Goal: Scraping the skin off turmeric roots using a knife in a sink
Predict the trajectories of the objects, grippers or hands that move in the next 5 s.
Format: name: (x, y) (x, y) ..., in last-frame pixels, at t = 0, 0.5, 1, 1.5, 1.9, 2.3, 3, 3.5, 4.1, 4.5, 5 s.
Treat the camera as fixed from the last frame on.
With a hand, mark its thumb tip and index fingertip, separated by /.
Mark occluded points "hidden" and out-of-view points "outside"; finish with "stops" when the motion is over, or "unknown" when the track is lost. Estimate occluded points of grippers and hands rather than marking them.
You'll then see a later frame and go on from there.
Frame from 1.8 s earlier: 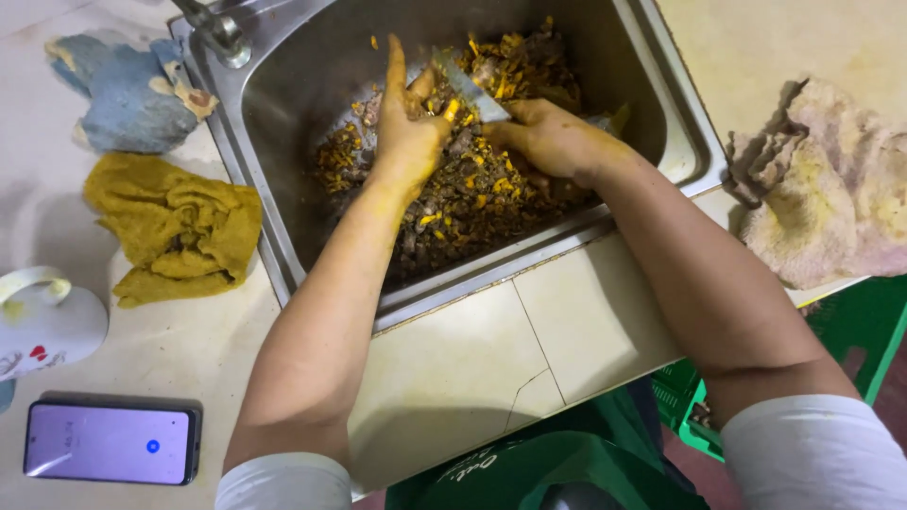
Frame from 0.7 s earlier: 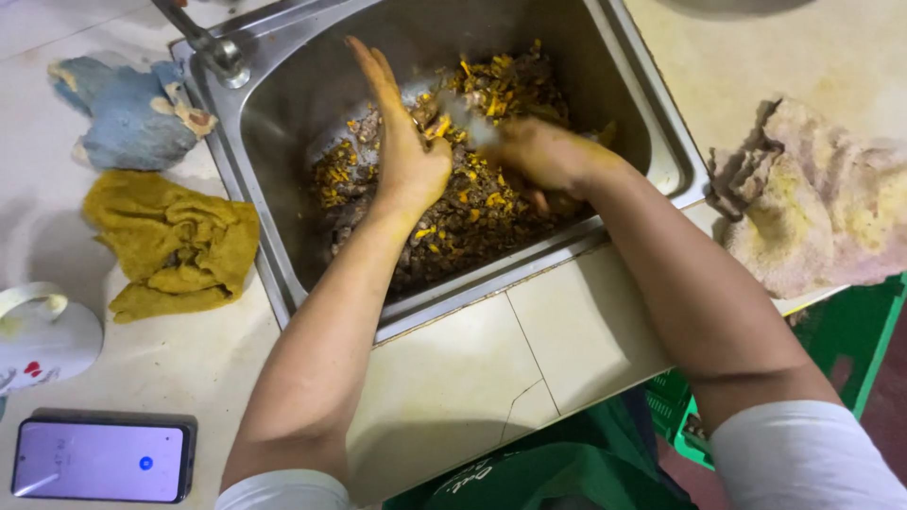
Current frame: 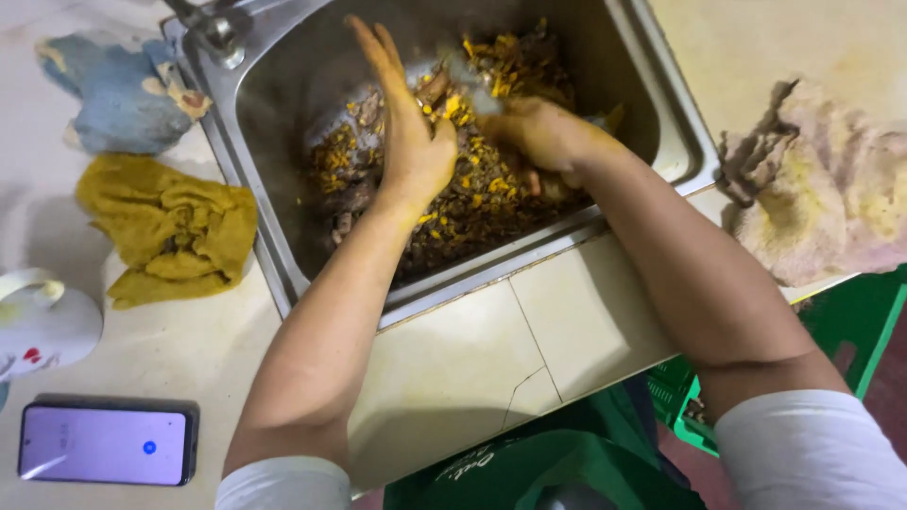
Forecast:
small kitchen knife: (485, 102) (474, 129) (465, 102) (463, 93) (451, 78) (468, 87) (462, 98) (466, 90) (449, 102) (448, 99) (437, 114)
slender turmeric root: (449, 106) (439, 108) (445, 102) (448, 88) (443, 78) (453, 87) (459, 90) (464, 90) (452, 82) stops
left hand: (444, 117)/(347, 28) (431, 123)/(340, 32) (386, 70)/(442, 78) (389, 72)/(439, 72) (379, 64)/(438, 57) (375, 58)/(405, 63) (393, 65)/(459, 67) (401, 66)/(473, 68) (382, 68)/(453, 58) stops
right hand: (481, 127)/(494, 141) (476, 141)/(489, 154) (468, 117)/(492, 148) (464, 121)/(493, 155) (455, 110)/(486, 146) (442, 124)/(468, 129) (438, 131)/(491, 149) (438, 137)/(471, 152) (434, 135)/(476, 144) (439, 133)/(466, 138) (434, 138)/(468, 159)

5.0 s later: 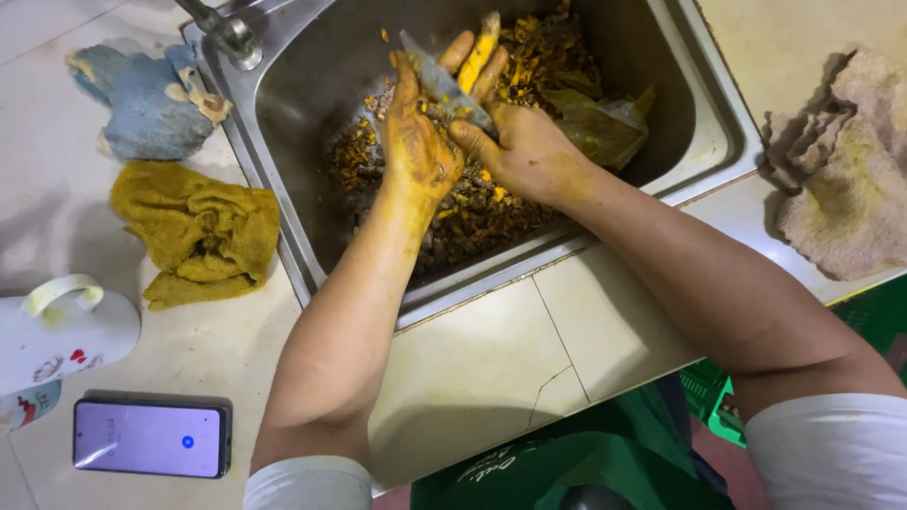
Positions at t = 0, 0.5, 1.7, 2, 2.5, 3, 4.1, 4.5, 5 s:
small kitchen knife: (458, 102) (458, 100) (511, 38) (527, 49) (517, 59) (493, 80) (485, 89) (510, 30) (521, 19)
slender turmeric root: (473, 65) (477, 65) (460, 57) (475, 83) (481, 83) (480, 80) (476, 75) (503, 95) (505, 88)
left hand: (399, 57)/(471, 36) (410, 56)/(465, 31) (468, 81)/(483, 75) (451, 72)/(483, 99) (450, 69)/(489, 108) (439, 65)/(478, 73) (483, 115)/(489, 96) (512, 126)/(505, 78) (513, 132)/(512, 78)
right hand: (455, 128)/(490, 148) (459, 127)/(488, 160) (516, 64)/(534, 83) (488, 92)/(524, 73) (481, 93)/(522, 101) (475, 105)/(512, 107) (497, 105)/(494, 41) (522, 59)/outside (528, 48)/outside

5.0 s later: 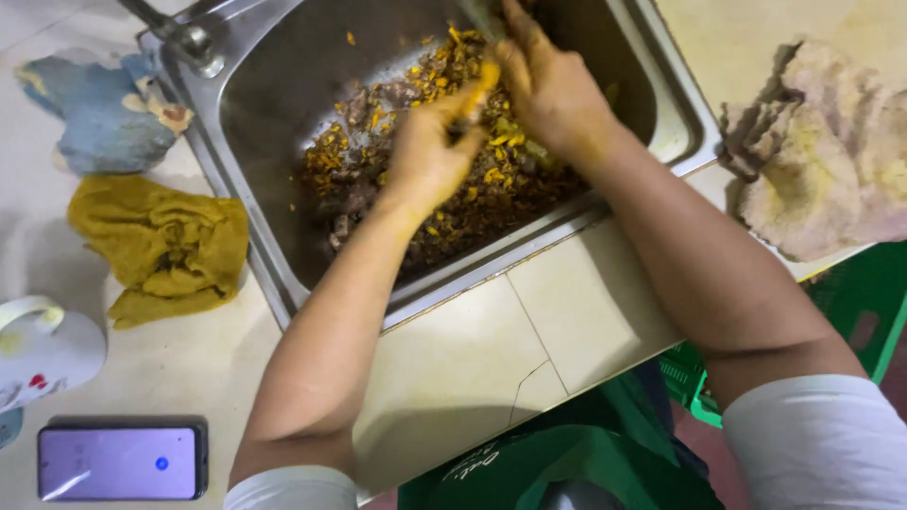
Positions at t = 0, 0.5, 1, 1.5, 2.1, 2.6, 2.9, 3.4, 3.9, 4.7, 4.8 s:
small kitchen knife: (489, 25) (507, 27) (466, 75) (461, 78) (495, 44) (480, 51) (482, 43) (480, 42) (486, 39) (482, 52) (486, 43)
slender turmeric root: (478, 93) (500, 101) (467, 110) (469, 96) (489, 100) (472, 83) (476, 80) (473, 81) (479, 77) (477, 92) (487, 98)
left hand: (487, 137)/(483, 84) (492, 140)/(493, 87) (471, 130)/(465, 114) (458, 125)/(459, 98) (481, 123)/(475, 90) (476, 98)/(477, 81) (478, 101)/(473, 77) (477, 101)/(462, 73) (477, 103)/(470, 76) (479, 111)/(471, 88) (484, 115)/(478, 91)
right hand: (497, 54)/(507, 5) (513, 33)/(510, 69) (477, 91)/(496, 62) (472, 93)/(494, 69) (501, 46)/(525, 87) (494, 67)/(493, 54) (502, 53)/(498, 70) (497, 62)/(495, 63) (504, 53)/(493, 66) (494, 70)/(500, 61) (494, 62)/(509, 76)

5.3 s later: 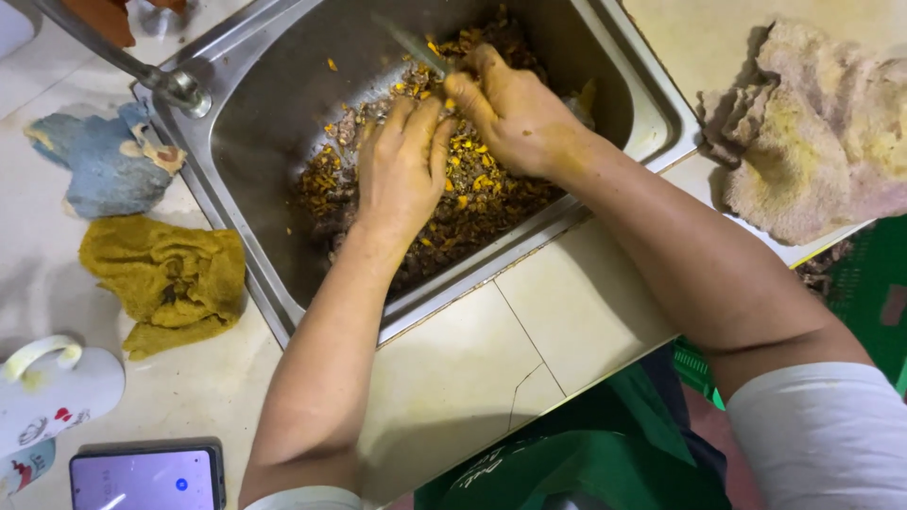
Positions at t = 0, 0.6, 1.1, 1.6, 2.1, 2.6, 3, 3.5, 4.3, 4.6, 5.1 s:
small kitchen knife: (438, 64) (451, 35) (436, 60) (429, 78) (441, 48) (414, 77) (457, 22) (439, 43) (431, 58) (440, 47) (418, 93)
slender turmeric root: (448, 108) (445, 93) (440, 89) (434, 117) (438, 123) (432, 122) (433, 110) (444, 112) (441, 114) (426, 106) (423, 112)
left hand: (449, 123)/(439, 100) (443, 112)/(451, 109) (441, 108)/(453, 101) (430, 113)/(442, 113) (433, 112)/(452, 108) (428, 117)/(443, 116) (422, 108)/(439, 106) (431, 113)/(453, 111) (436, 112)/(455, 114) (412, 103)/(439, 126) (411, 102)/(429, 127)
right hand: (447, 76)/(465, 78) (459, 57)/(475, 52) (447, 76)/(458, 60) (432, 93)/(457, 76) (441, 67)/(459, 69) (423, 98)/(450, 89) (469, 31)/(426, 53) (445, 70)/(452, 62) (437, 76)/(459, 84) (448, 69)/(442, 53) (435, 104)/(431, 43)

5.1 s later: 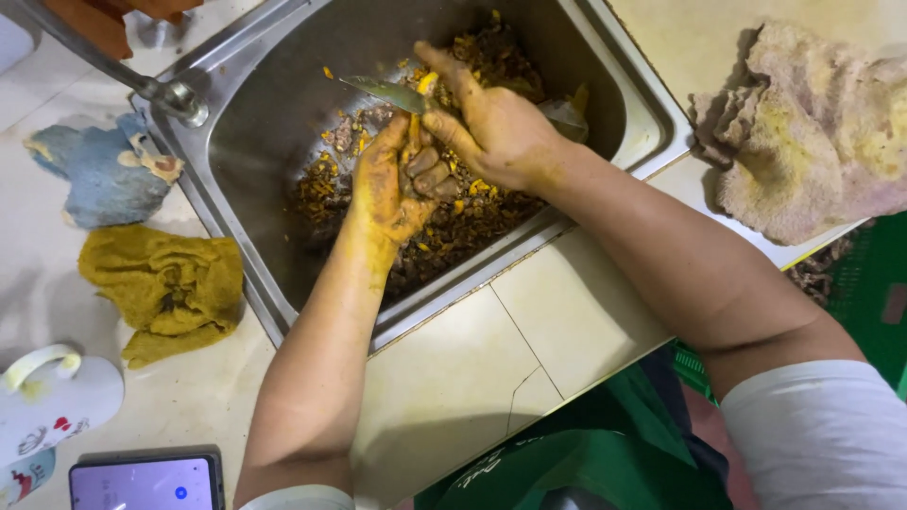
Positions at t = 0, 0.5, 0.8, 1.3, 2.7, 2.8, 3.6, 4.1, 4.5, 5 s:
small kitchen knife: (411, 101) (440, 52) (412, 105) (417, 82) (433, 71) (454, 66) (447, 52) (411, 119) (454, 41) (439, 61)
slender turmeric root: (417, 119) (431, 120) (422, 125) (432, 137) (409, 122) (403, 109) (411, 115) (395, 114) (418, 114) (409, 112)
left hand: (405, 110)/(423, 134) (421, 111)/(427, 158) (418, 119)/(420, 157) (429, 125)/(449, 154) (395, 109)/(411, 88) (399, 106)/(400, 78) (416, 151)/(419, 80) (387, 144)/(389, 62) (418, 151)/(419, 79) (410, 153)/(406, 78)
right hand: (428, 112)/(424, 52) (449, 65)/(465, 93) (425, 121)/(429, 78) (433, 95)/(443, 66) (443, 89)/(438, 54) (436, 90)/(436, 69) (443, 102)/(447, 41) (418, 133)/(460, 115) (450, 69)/(485, 73) (445, 79)/(479, 94)

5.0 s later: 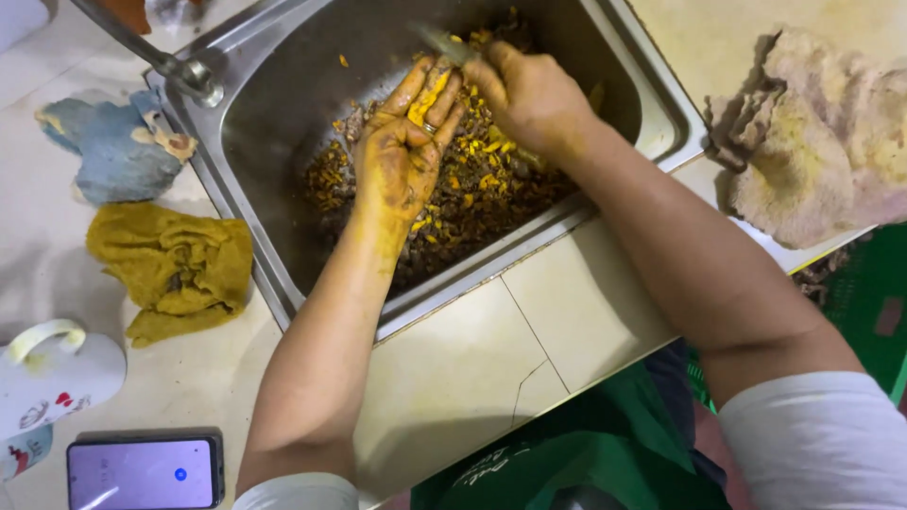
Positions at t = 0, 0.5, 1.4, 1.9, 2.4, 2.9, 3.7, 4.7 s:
small kitchen knife: (459, 52) (433, 96) (458, 57) (477, 36) (470, 30) (454, 74) (439, 68) (433, 95)
slender turmeric root: (425, 102) (416, 93) (442, 100) (464, 98) (452, 112) (438, 127) (431, 105) (426, 121)
left hand: (425, 144)/(424, 69) (420, 138)/(418, 64) (446, 117)/(443, 78) (460, 112)/(458, 71) (450, 116)/(453, 72) (436, 105)/(440, 84) (435, 106)/(428, 73) (445, 110)/(442, 106)
right hand: (465, 71)/(496, 88) (440, 109)/(481, 114) (463, 79)/(478, 50) (481, 56)/(498, 85) (475, 47)/(495, 87) (458, 97)/(492, 105) (447, 81)/(482, 96) (447, 102)/(491, 122)

